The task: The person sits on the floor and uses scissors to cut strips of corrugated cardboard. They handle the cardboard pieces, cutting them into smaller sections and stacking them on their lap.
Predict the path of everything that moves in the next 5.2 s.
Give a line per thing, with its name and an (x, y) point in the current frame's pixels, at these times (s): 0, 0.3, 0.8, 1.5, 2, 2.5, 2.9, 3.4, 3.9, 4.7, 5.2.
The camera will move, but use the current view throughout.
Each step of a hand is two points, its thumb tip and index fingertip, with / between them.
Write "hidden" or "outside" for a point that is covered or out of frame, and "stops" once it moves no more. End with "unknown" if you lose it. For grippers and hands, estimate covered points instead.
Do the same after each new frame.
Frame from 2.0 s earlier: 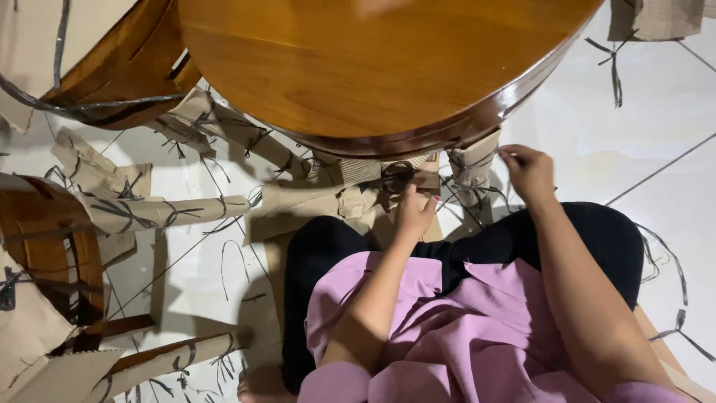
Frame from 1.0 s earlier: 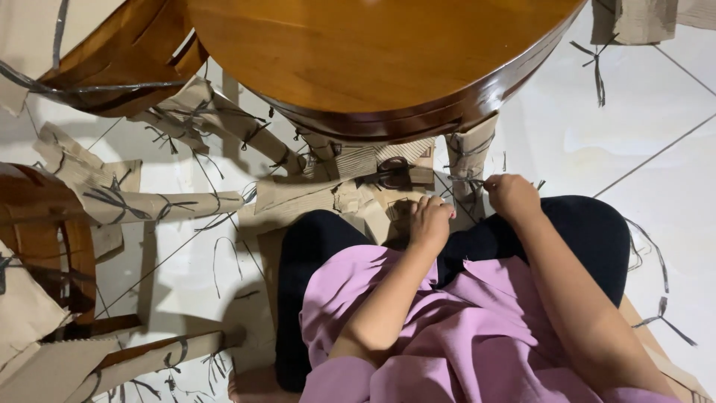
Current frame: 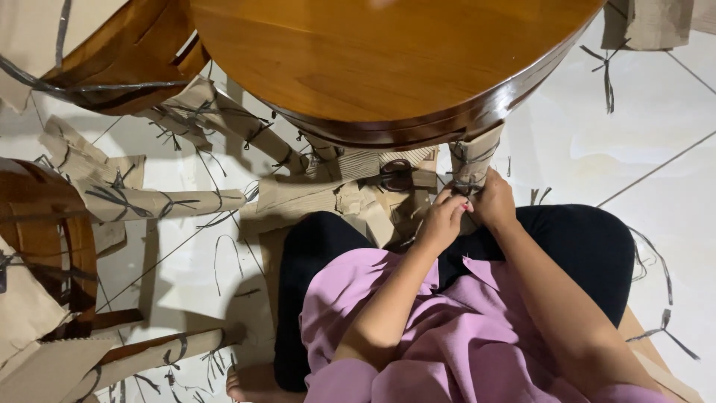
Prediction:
black plastic tying string: (467, 195) (459, 190) (454, 190) (468, 202) (460, 207) (440, 210) (467, 205) (457, 211) (453, 210) (451, 205) (455, 204)
left hand: (464, 206)/(469, 210) (459, 199)/(462, 198) (456, 205)/(459, 207) (466, 209)/(470, 198) (464, 216)/(468, 210) (439, 216)/(443, 219) (452, 212)/(459, 210) (448, 212)/(454, 212) (447, 216)/(455, 210) (446, 207)/(454, 200) (455, 200)/(446, 196)
right hand: (466, 192)/(477, 171) (455, 189)/(465, 173) (455, 187)/(467, 170) (478, 212)/(480, 202) (460, 229)/(459, 219) (451, 225)/(439, 210) (486, 209)/(485, 190) (469, 214)/(465, 211) (465, 208)/(453, 203) (474, 213)/(455, 207) (475, 215)/(459, 210)

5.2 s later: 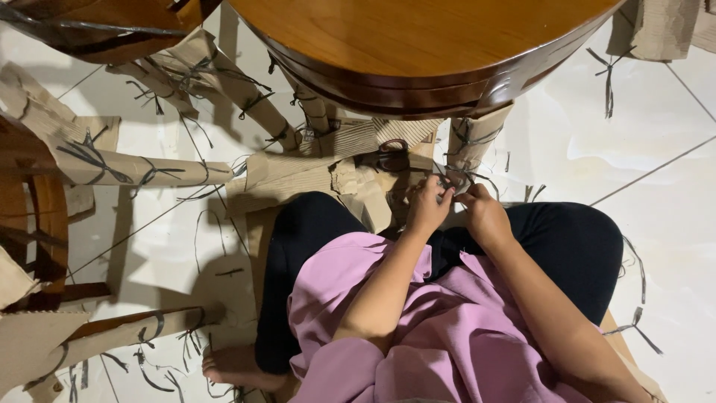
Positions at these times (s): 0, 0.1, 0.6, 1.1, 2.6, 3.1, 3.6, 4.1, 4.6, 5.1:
black plastic tying string: (452, 194) (452, 191) (457, 196) (461, 198) (466, 197) (459, 196) (458, 195) (460, 195) (458, 197) (456, 200)
left hand: (452, 189)/(443, 185) (454, 191)/(449, 184) (456, 197)/(450, 188) (447, 199)/(452, 199) (460, 190)/(457, 186) (455, 196)/(456, 187) (452, 186)/(454, 187) (458, 189)/(456, 186) (457, 188)/(454, 184) (455, 191)/(449, 189)
right hand: (471, 206)/(456, 199) (472, 206)/(458, 198) (465, 206)/(458, 200) (478, 205)/(471, 191) (479, 202)/(472, 204) (468, 209)/(463, 209) (465, 208)/(461, 208) (465, 209)/(459, 207) stops

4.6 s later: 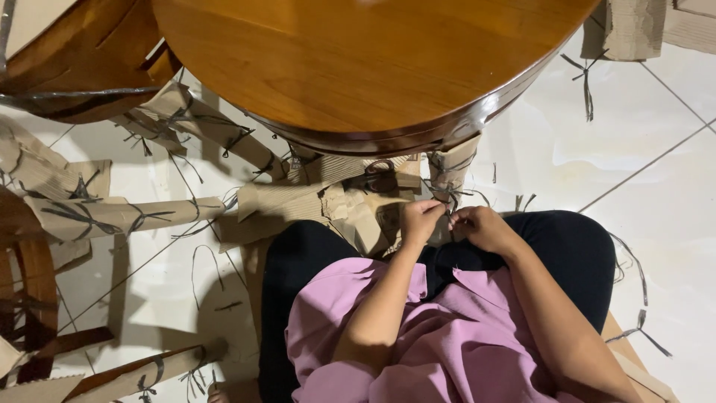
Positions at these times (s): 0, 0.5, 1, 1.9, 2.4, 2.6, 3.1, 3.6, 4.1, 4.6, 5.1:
left hand: (446, 203)/(443, 199) (444, 206)/(440, 204) (446, 205)/(445, 201) (445, 213)/(443, 207) (446, 217)/(441, 207) (446, 216)/(440, 208) (444, 218)/(440, 209) (443, 219)/(441, 210) (445, 206)/(441, 206) (450, 207)/(446, 207) (451, 209)/(445, 208)
right hand: (455, 228)/(446, 227) (449, 229)/(444, 224) (450, 228)/(447, 226) (444, 214)/(441, 213) (447, 211)/(441, 208) (453, 210)/(447, 207) stops

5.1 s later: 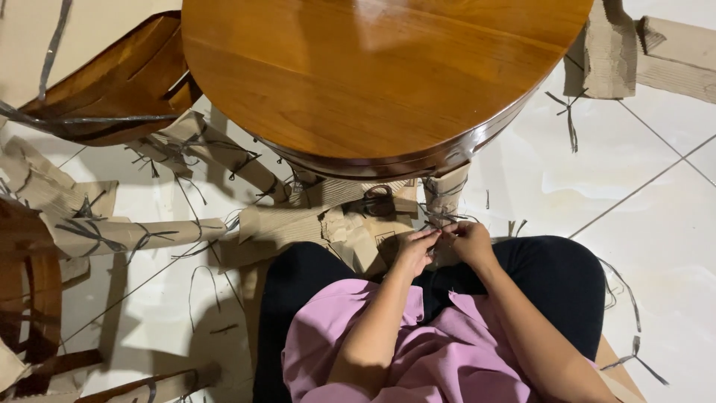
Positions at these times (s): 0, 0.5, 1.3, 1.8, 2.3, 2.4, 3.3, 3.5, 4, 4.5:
left hand: (444, 230)/(439, 229) (444, 237)/(433, 233) (443, 236)/(438, 239) (440, 234)/(436, 239) (444, 236)/(437, 238) (443, 236)/(436, 237) (422, 223)/(411, 224) (421, 222)/(410, 223) (392, 216)/(386, 213) (413, 227)/(408, 221)
right hand: (444, 235)/(444, 232) (445, 237)/(443, 233) (444, 238)/(443, 233) (445, 239)/(444, 235) (439, 238)/(439, 234) (440, 238)/(440, 234) (447, 232)/(445, 232) (450, 227)/(450, 228) (478, 219)/(482, 208) (449, 234)/(464, 213)

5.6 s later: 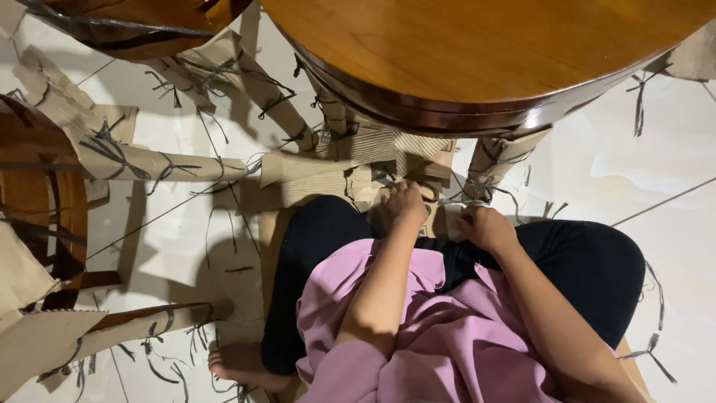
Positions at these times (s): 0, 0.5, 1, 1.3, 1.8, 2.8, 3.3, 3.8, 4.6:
round wooden table: (475, 56) (492, 31) outside outside outside outside outside outside outside
left hand: (422, 207)/(414, 189) (443, 212)/(439, 200) (468, 194)/(458, 196) (487, 190)/(472, 184) (478, 188)/(476, 174) (469, 189)/(478, 178) (474, 188)/(480, 177) (451, 187)/(449, 162) (446, 181)/(435, 157)
right hand: (462, 223)/(463, 219) (458, 193)/(497, 179) (464, 188)/(476, 173) (480, 176)/(493, 166) (511, 147)/(530, 137) (528, 130)/(544, 121) (522, 135)/(536, 128) (519, 136)/(531, 130) (520, 133)/(534, 123)

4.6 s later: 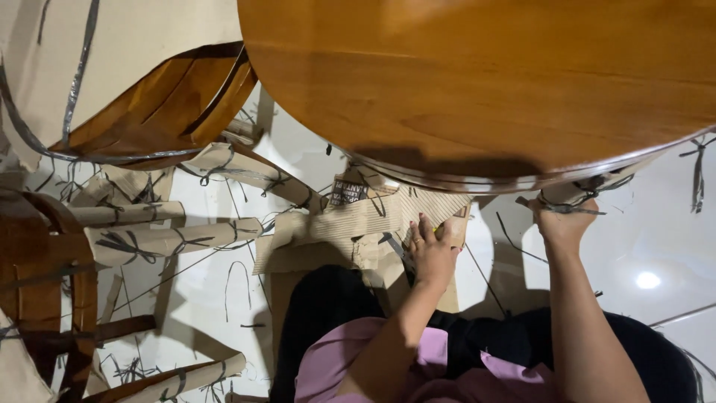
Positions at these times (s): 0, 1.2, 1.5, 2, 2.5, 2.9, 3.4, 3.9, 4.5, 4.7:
round wooden table: (487, 81) (483, 71) (477, 95) stops
wide corrugated cardboard strip: (434, 210) (434, 210) (434, 210) (434, 210) (434, 210) (434, 210) (434, 210) (434, 210) (457, 239) (432, 241)
short black string scrap: hidden hidden hidden hidden hidden hidden (417, 240) (423, 260) (430, 247) (405, 230)
left hand: (458, 252)/(447, 224) (464, 261)/(458, 236) (450, 291)/(453, 276) (410, 286)/(412, 267) (403, 274)/(400, 257) (403, 267)/(402, 250) (397, 270)/(404, 238) (400, 278)/(408, 274) (406, 273)/(413, 269) (401, 261)/(406, 260)
right hand: (541, 205)/(556, 197) (516, 197)/(561, 173) (482, 227)/(542, 209) (411, 223)/(415, 201) (427, 240)/(427, 234) (430, 235)/(420, 236) (440, 257)/(428, 240) (469, 278)/(467, 273) (467, 261)/(474, 254) (474, 279)/(469, 272)

